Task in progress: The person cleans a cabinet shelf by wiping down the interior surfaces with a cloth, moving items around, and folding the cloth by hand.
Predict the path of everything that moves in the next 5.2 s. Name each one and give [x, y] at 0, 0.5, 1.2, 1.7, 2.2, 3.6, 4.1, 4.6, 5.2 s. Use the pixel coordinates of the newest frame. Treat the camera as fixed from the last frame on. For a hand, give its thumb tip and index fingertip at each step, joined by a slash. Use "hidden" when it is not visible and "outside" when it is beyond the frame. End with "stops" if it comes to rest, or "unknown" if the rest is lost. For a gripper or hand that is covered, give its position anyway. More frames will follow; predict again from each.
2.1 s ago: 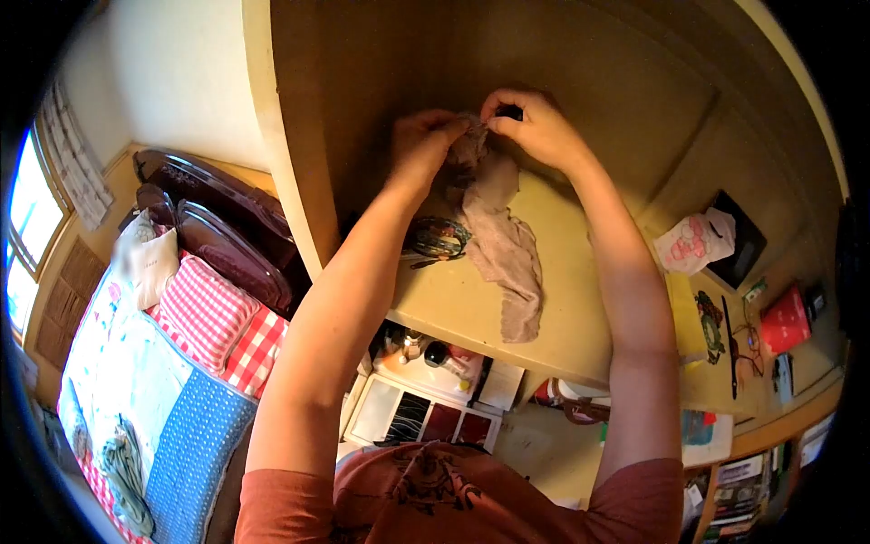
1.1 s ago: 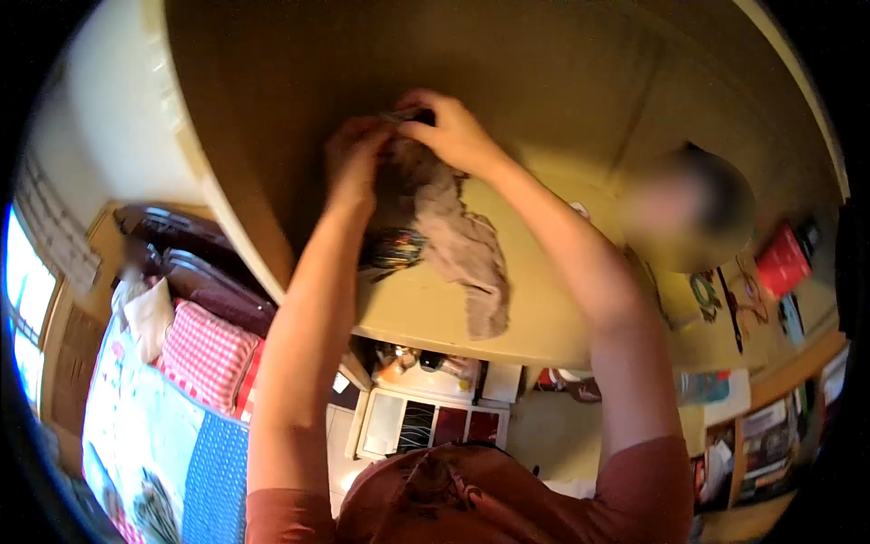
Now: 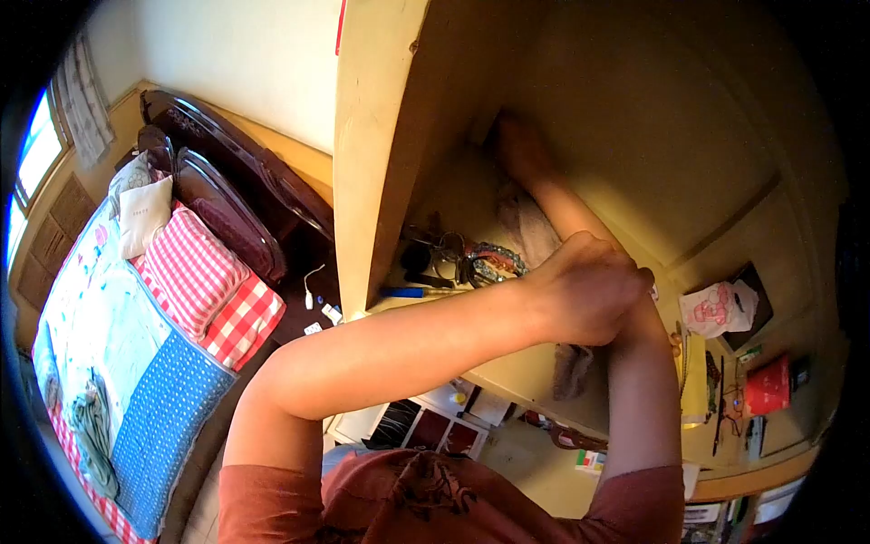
pinkish-beige cleaning cloth: [530, 228] [530, 228] [532, 233] [527, 230] [528, 230] [515, 225] [509, 224] [516, 222] [523, 242]
left hand: [614, 307]/[624, 289] [613, 309]/[627, 290] [605, 308]/[621, 287] [611, 308]/[625, 292] [608, 306]/[620, 288] [618, 293]/[614, 278] [624, 287]/[616, 275] [615, 311]/[616, 300] [648, 336]/[658, 314]
right hand: [492, 133]/[491, 123] [500, 134]/[496, 125] [503, 133]/[492, 124] [496, 156]/[490, 141] [486, 139]/[470, 123] [476, 136]/[467, 121] [471, 129]/[464, 118] [502, 146]/[498, 134] [491, 146]/[476, 134]

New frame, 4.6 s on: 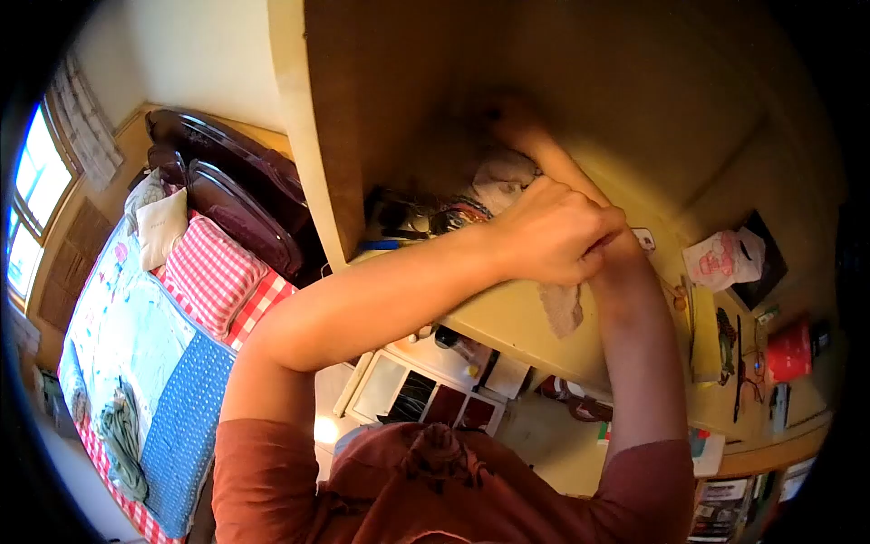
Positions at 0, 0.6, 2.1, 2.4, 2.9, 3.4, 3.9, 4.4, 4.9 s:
pinkish-beige cleaning cloth: [503, 186] [512, 205] [547, 192] [561, 214] [546, 225] [542, 226] [553, 216] [558, 213] [534, 226]
left hand: [592, 250]/[591, 239] [636, 278]/[644, 254] [390, 481]/[404, 459] [383, 472]/[397, 449] [388, 464]/[404, 441] [400, 458]/[420, 433] [400, 458]/[420, 438] [402, 465]/[418, 451] [443, 385]/[461, 374]
right hand: [479, 116]/[476, 105] [469, 116]/[455, 108] [494, 119]/[488, 104] [498, 122]/[493, 108] [481, 119]/[478, 105] [474, 116]/[470, 104] [483, 128]/[477, 113] [501, 117]/[494, 102] [478, 121]/[467, 107]

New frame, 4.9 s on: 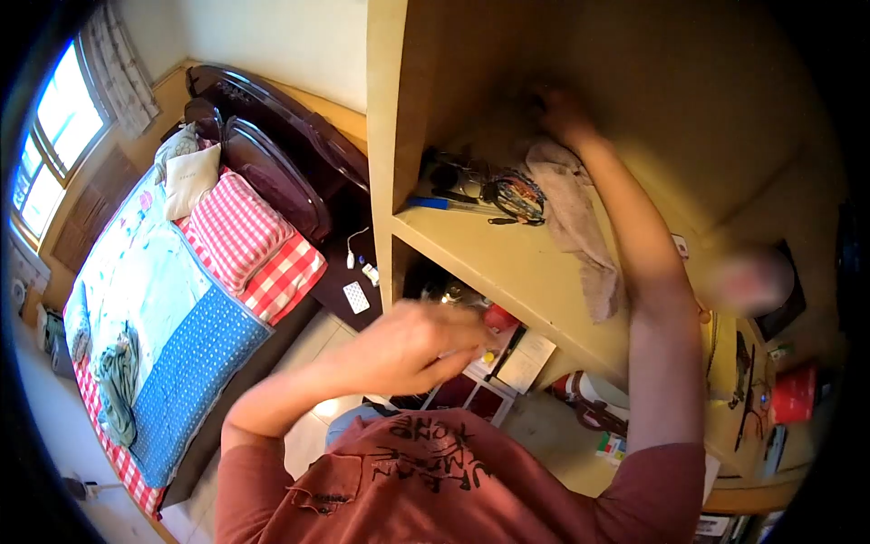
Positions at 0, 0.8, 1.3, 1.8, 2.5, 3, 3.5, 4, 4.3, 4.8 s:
pinkish-beige cleaning cloth: [574, 218] [593, 223] [599, 236] [597, 235] [598, 236] [602, 236] [599, 249] [596, 248] [593, 242] [586, 232]
left hand: [472, 356]/[493, 346] [560, 233]/[575, 191] [561, 232]/[572, 192] [560, 234]/[572, 191] [556, 234]/[568, 193] [555, 232]/[570, 190] [555, 236]/[567, 193] stops
right hand: [531, 106]/[522, 92] [527, 99]/[514, 91] [527, 103]/[510, 86] [532, 96]/[529, 87] [518, 87]/[514, 79] [513, 93]/[506, 81] [514, 91]/[511, 84] [513, 96]/[512, 87] [512, 94]/[513, 83] [528, 96]/[527, 91]

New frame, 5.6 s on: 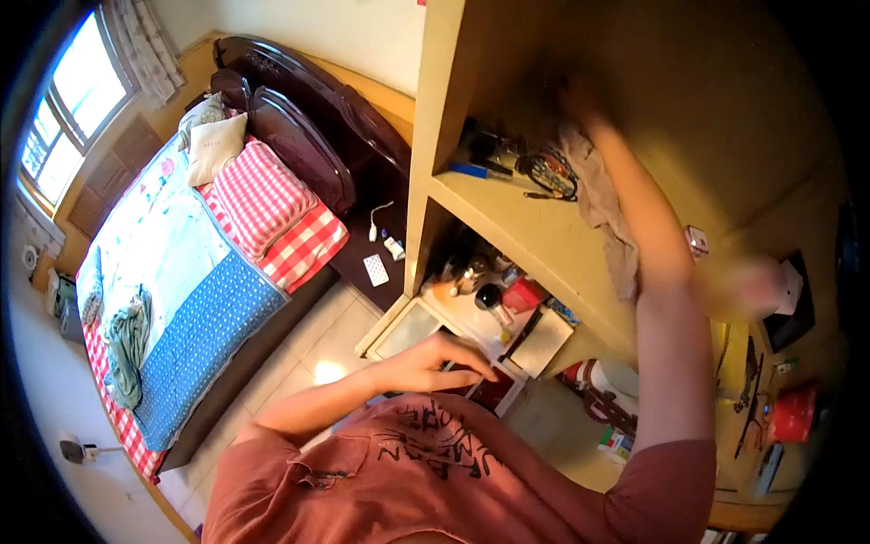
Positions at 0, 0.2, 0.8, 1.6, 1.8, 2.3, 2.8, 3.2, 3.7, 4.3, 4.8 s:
pinkish-beige cleaning cloth: [600, 201] [603, 200] [622, 213] [596, 198] [599, 194] [595, 182] [598, 185] [592, 173] [599, 182] [613, 186] [603, 198]
left hand: [477, 383]/[492, 380] [440, 406]/[451, 403] [424, 436]/[450, 420] [566, 257]/[588, 248] [580, 222]/[597, 207] [586, 249]/[590, 224] [587, 253]/[589, 226] [589, 257]/[592, 226] [586, 264]/[593, 234] [580, 279]/[588, 250] [581, 279]/[591, 250]
right hand: [555, 83]/[555, 78] [554, 76]/[554, 68] [555, 83]/[556, 73] [559, 78]/[556, 64] [556, 78]/[555, 68] [552, 83]/[544, 74] [552, 88]/[547, 75] [546, 87]/[541, 79] [611, 97]/[600, 88] [653, 169]/[644, 157] [563, 108]/[568, 99]

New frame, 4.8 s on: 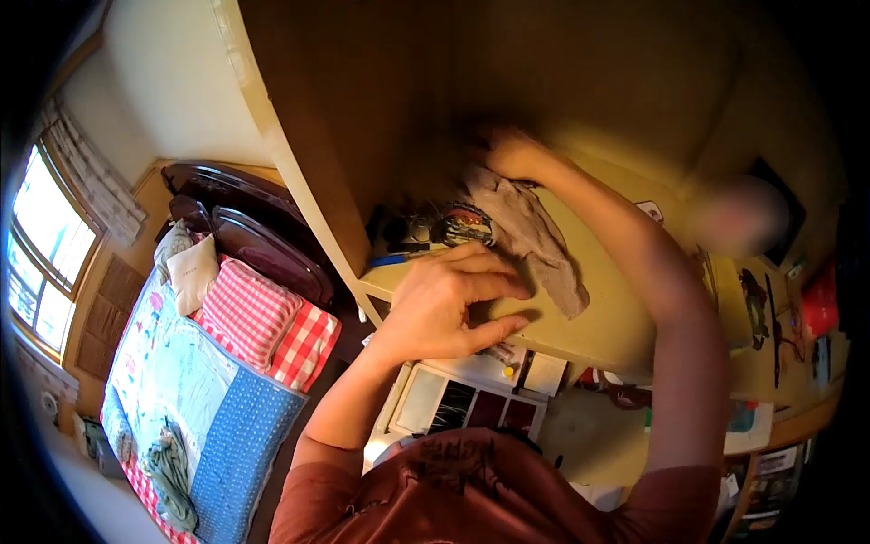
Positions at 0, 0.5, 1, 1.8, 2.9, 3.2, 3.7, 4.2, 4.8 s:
pinkish-beige cleaning cloth: [523, 228] [527, 226] [542, 229] [553, 220] [587, 262] [622, 269] stops
small pink and white box: [650, 214] [650, 214] [650, 214] [650, 214] [650, 214] [650, 214] [614, 171] [468, 120] [472, 126]
right hand: [466, 150]/[472, 136] [476, 155]/[455, 151] [499, 162]/[488, 149] [528, 150]/[527, 134] [600, 276]/[568, 240] [646, 206]/[641, 163] [610, 185]/[603, 163] [460, 129]/[477, 124] [515, 146]/[502, 117]

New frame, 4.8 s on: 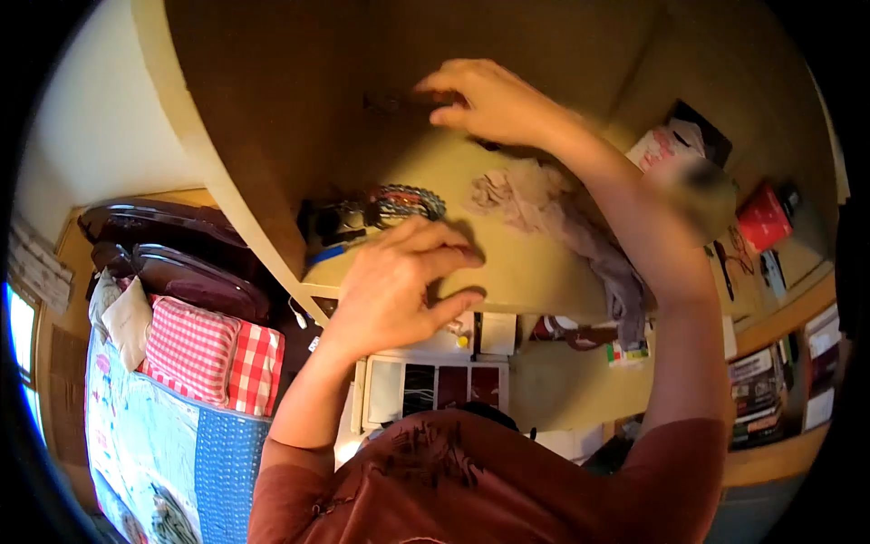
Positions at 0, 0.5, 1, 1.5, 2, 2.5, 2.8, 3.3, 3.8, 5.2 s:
pinkish-beige cleaning cloth: [546, 211] [534, 198] [616, 313] [551, 232] [584, 246] [571, 254] [511, 219] [489, 243] [548, 256] [587, 264]
left hand: [470, 297]/[471, 264] [470, 298]/[477, 261] [532, 237]/[515, 193] [530, 249]/[529, 201] [526, 247]/[525, 205] [526, 262]/[550, 212] [548, 287]/[541, 241] [513, 315]/[511, 265] [521, 300]/[535, 255] [517, 284]/[546, 235]
right hand: [438, 114]/[421, 87] [542, 247]/[516, 212] [541, 243]/[523, 225] [545, 239]/[531, 212] [595, 209]/[583, 181] [633, 253]/[627, 210] [581, 267]/[570, 236] [538, 249]/[532, 225] [607, 237]/[600, 208] [670, 239]/[673, 219]

